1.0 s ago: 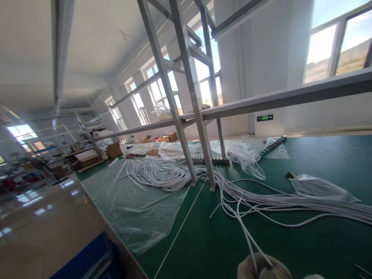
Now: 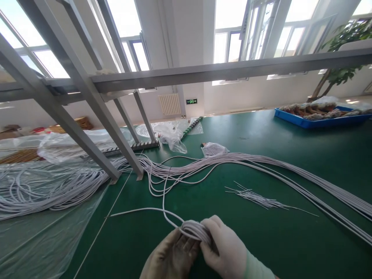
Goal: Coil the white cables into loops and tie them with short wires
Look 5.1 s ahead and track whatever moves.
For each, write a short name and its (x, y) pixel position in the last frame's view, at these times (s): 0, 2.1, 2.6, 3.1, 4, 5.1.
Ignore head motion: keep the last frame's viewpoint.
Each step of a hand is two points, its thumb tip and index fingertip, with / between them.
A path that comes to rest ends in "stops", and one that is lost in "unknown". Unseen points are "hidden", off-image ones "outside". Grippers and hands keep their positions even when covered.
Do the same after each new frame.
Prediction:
white cable: (195, 231) hidden hidden hidden (195, 253) (200, 264)
short white tie wire: hidden hidden (253, 191) (210, 231) hidden (201, 242)
right hand: (204, 243)/(197, 231) (253, 194)/(257, 200) (262, 177)/(259, 186) (217, 209)/(216, 224) (199, 260)/(200, 244) (204, 239)/(204, 249)

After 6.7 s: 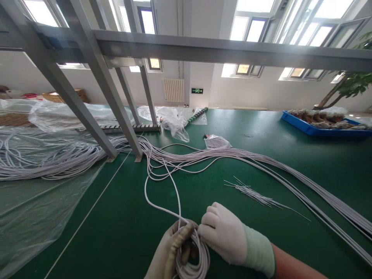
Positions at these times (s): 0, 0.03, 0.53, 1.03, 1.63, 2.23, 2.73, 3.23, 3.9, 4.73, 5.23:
white cable: (195, 256) (195, 256) (195, 261) (193, 266) (195, 254) (194, 252) (196, 251) (193, 244) (194, 250) (192, 253) (191, 255)
short white tie wire: hidden hidden hidden hidden (201, 228) (204, 231) (204, 230) (203, 232) (201, 225) (197, 232) (196, 239)
left hand: (198, 248)/(194, 229) (198, 248)/(194, 230) (197, 245)/(198, 231) (200, 246)/(198, 245) (204, 226)/(201, 230) (198, 221)/(198, 226) (198, 221)/(200, 226) (190, 217)/(190, 219) (193, 219)/(194, 224) (193, 232)/(194, 229) (195, 235)/(190, 230)
right hand: (201, 232)/(204, 237) (201, 235)/(205, 238) (202, 252)/(206, 251) (203, 264)/(207, 262) (207, 231)/(212, 241) (216, 232)/(207, 222) (213, 226)/(205, 228) (208, 236)/(202, 228) (209, 229)/(203, 232) (206, 227)/(196, 227) (200, 258)/(190, 239)

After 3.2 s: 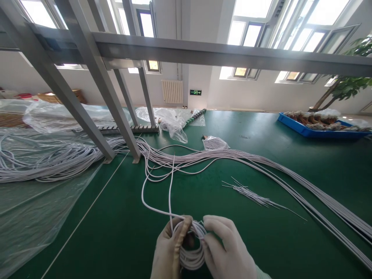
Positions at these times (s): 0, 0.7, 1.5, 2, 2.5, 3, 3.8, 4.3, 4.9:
white cable: (191, 245) (192, 251) (190, 254) (189, 256) (190, 259) (186, 260) (189, 264) (191, 267) (190, 252)
short white tie wire: (201, 232) (199, 226) (195, 233) (193, 240) (193, 246) (193, 242) (198, 247) (198, 236) (198, 226)
left hand: (187, 218)/(188, 220) (191, 220)/(192, 225) (191, 232)/(191, 230) (192, 236)/(188, 231) (195, 242)/(192, 233) (185, 233)/(189, 234) unknown
right hand: (206, 237)/(200, 229) (206, 230)/(201, 233) (204, 227)/(194, 228) (197, 258)/(188, 240) (193, 246)/(195, 243) (194, 246)/(203, 250) (198, 247)/(198, 251) (203, 257)/(208, 255) (198, 233)/(206, 238)

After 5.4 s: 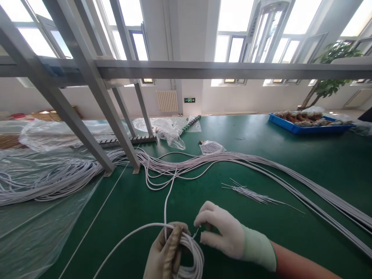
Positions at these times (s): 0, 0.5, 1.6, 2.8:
left hand: (180, 227)/(183, 231) (192, 227)/(190, 231) (187, 222)/(188, 228) unknown
right hand: (200, 237)/(195, 226) (197, 230)/(201, 242) (197, 241)/(199, 240) (201, 228)/(207, 238)

